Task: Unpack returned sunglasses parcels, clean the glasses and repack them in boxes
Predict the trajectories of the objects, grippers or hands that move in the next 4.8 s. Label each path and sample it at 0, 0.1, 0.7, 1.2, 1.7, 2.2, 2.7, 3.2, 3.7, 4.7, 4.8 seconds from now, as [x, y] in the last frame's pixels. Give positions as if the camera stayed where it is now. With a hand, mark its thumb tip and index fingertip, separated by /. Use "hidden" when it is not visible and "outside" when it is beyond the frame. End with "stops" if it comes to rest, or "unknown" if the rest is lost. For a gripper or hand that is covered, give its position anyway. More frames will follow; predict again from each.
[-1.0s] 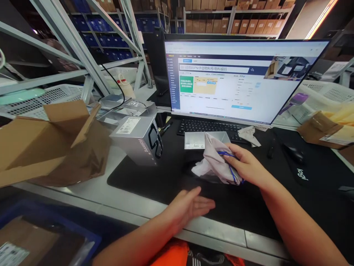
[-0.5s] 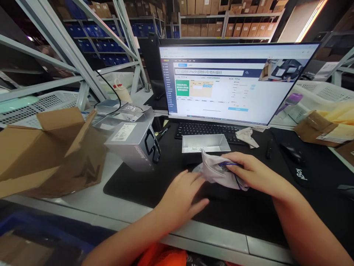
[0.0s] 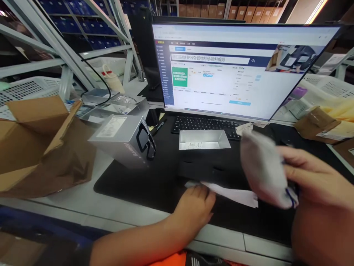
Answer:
grey drawstring pouch with blue cord: [264, 170] [249, 211] [265, 161] [228, 168] [232, 147] [228, 161] [229, 167] [228, 168] [226, 166] [251, 157] [255, 156]
white wrapping paper strip: [228, 194] [212, 188] [224, 177] [241, 190] stops
left hand: [211, 212]/[211, 195] [213, 207]/[214, 196] [200, 198]/[200, 177] [218, 169]/[231, 157] [203, 155]/[218, 145] [221, 170]/[235, 164] [212, 167]/[215, 170] [227, 183]/[218, 135] [218, 165]/[219, 153] [224, 175]/[225, 150] [222, 171]/[220, 151]
right hand: [268, 167]/[257, 161] [250, 192]/[237, 190] [272, 161]/[257, 154] [240, 170]/[237, 156] [257, 154]/[264, 141] [243, 165]/[235, 166] [255, 164]/[247, 172] [251, 169]/[243, 176] [284, 177]/[265, 174] [296, 155]/[285, 155] [312, 155]/[296, 154]

